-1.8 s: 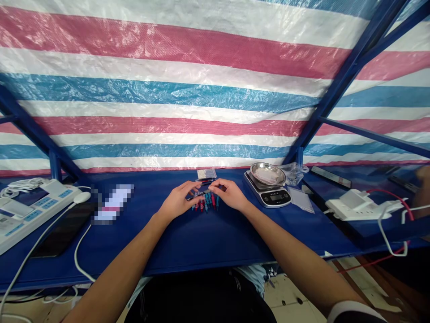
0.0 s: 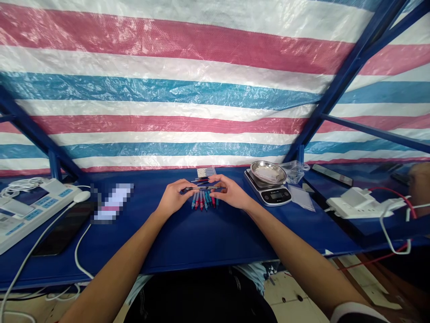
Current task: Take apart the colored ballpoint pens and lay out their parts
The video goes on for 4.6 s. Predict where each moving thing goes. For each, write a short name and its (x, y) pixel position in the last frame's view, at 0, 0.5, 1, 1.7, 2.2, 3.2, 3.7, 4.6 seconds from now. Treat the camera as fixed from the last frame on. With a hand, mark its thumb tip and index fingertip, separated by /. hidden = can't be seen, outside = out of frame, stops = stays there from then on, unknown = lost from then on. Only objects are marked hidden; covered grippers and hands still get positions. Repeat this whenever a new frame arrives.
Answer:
grey-black ballpoint pen: (200, 188) (190, 184) (187, 185) (193, 199) stops
grey pen upper barrel: hidden (221, 178) (224, 175) (221, 198) stops
left hand: (197, 191)/(198, 188) (192, 186)/(191, 186) (189, 189)/(191, 179) (195, 192)/(197, 189) (187, 186)/(189, 182) (190, 181)/(195, 177) (182, 181)/(189, 177) (203, 207)/(202, 183)
right hand: (211, 192)/(210, 184) (219, 181)/(219, 180) (225, 175)/(222, 174) (217, 195)/(222, 198) (222, 184)/(219, 183) (217, 184)/(213, 182) (217, 185)/(214, 182) (218, 177)/(217, 178)

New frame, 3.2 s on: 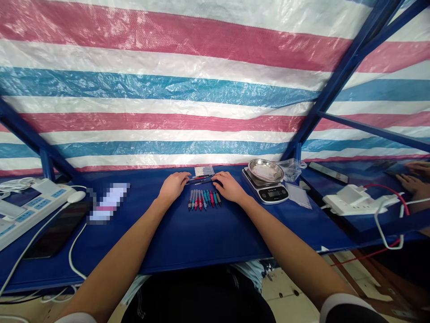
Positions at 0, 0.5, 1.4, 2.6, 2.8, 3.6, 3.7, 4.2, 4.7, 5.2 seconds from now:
red ballpoint pen: (196, 200) (196, 200) (196, 200) (197, 196) (192, 195) (185, 185) (186, 184) (192, 186) (192, 187) (201, 187)
red pen upper barrel: (215, 198) (215, 198) (215, 198) (215, 198) (215, 198) (212, 197) (212, 196) (212, 179) (213, 181) (209, 184)
red ink refill: (198, 181) (193, 182) (207, 180) (207, 184) (207, 188) (186, 171) (188, 171) (201, 182) (201, 184) hidden
left hand: (187, 179)/(192, 176) (180, 180)/(186, 175) (200, 206)/(199, 182) (201, 206)/(204, 186) (201, 197)/(204, 188) (188, 178)/(189, 175) (189, 179)/(190, 177) (196, 187)/(197, 187) (197, 189)/(198, 190) (199, 192)/(200, 187)
right hand: (215, 183)/(211, 181) (215, 183)/(211, 181) (215, 175)/(215, 177) (214, 178)/(215, 182) (213, 182)/(214, 186) (213, 211)/(207, 191) (212, 207)/(207, 190) (219, 181)/(213, 176) (219, 180)/(212, 176) (214, 180)/(214, 182)

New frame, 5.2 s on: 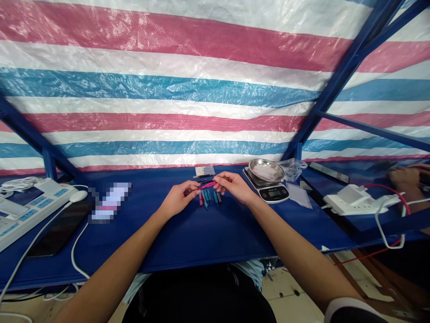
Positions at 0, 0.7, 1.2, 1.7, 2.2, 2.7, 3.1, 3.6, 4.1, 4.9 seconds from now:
red ballpoint pen: (202, 187) (202, 190) (203, 178) (202, 182) (201, 183) (203, 183) (206, 182) (163, 178) (162, 185) (162, 185)
left hand: (199, 192)/(201, 187) (200, 194)/(200, 184) (194, 186)/(193, 175) (194, 186)/(196, 183) (195, 186)/(197, 183) (195, 187)/(197, 183) (196, 187)/(199, 183) (162, 178)/(160, 180) (185, 191)/(185, 187) (191, 191)/(194, 189)
right hand: (215, 180)/(214, 182) (209, 190)/(207, 186) (217, 177)/(218, 175) (216, 177)/(213, 175) (215, 182)/(212, 174) (215, 180)/(212, 178) (215, 175)/(209, 178) (213, 183)/(210, 182) (217, 184)/(211, 186) (215, 186)/(210, 188)

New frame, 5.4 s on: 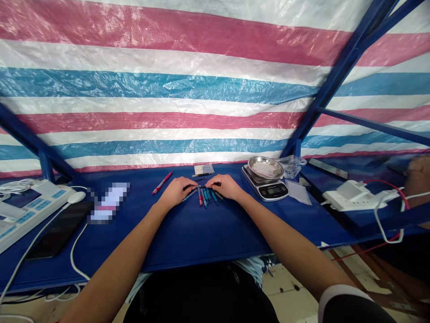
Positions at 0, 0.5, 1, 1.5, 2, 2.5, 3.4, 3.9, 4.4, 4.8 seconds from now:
grey-black ballpoint pen: (189, 188) (179, 176) (182, 177) (191, 184) (191, 185) (202, 188) (202, 187) stops
grey pen upper barrel: (219, 196) (218, 194) (216, 188) (216, 176) (216, 176) (209, 187) hidden hidden hidden hidden
dark ink refill: (201, 187) (181, 164) (189, 169) (201, 180) (202, 181) hidden hidden hidden hidden hidden
left hand: (194, 187)/(200, 186) (180, 175)/(180, 167) (184, 178)/(185, 177) (194, 185)/(196, 186) (195, 185)/(196, 186) (199, 193)/(201, 185) stops
right hand: (213, 185)/(206, 187) (217, 191)/(216, 189) (217, 190)/(212, 189) (214, 176)/(213, 177) (214, 176)/(212, 175) (207, 191)/(203, 188) (207, 189)/(207, 186) (207, 186)/(211, 195) (212, 178)/(213, 188) (213, 176)/(215, 186)

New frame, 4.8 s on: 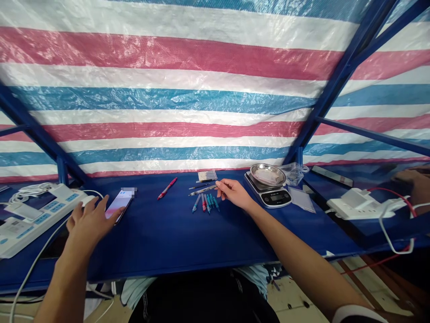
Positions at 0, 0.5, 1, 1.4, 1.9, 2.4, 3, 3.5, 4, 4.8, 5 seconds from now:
left hand: (121, 206)/(110, 196) (127, 206)/(115, 194) (136, 202)/(129, 194) stops

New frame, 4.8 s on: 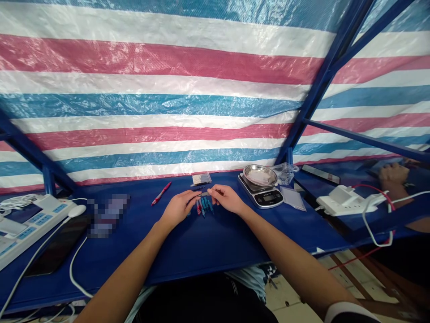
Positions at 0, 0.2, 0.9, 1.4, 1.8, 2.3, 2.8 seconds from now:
grey-black ballpoint pen: (204, 194) (204, 192) (206, 206) (204, 207) (200, 201) stops
right hand: (209, 191)/(212, 198) (209, 194)/(208, 191) (207, 197)/(204, 195) (206, 198)/(203, 195) (206, 198)/(202, 197) (207, 193)/(208, 199) (204, 198)/(204, 200)

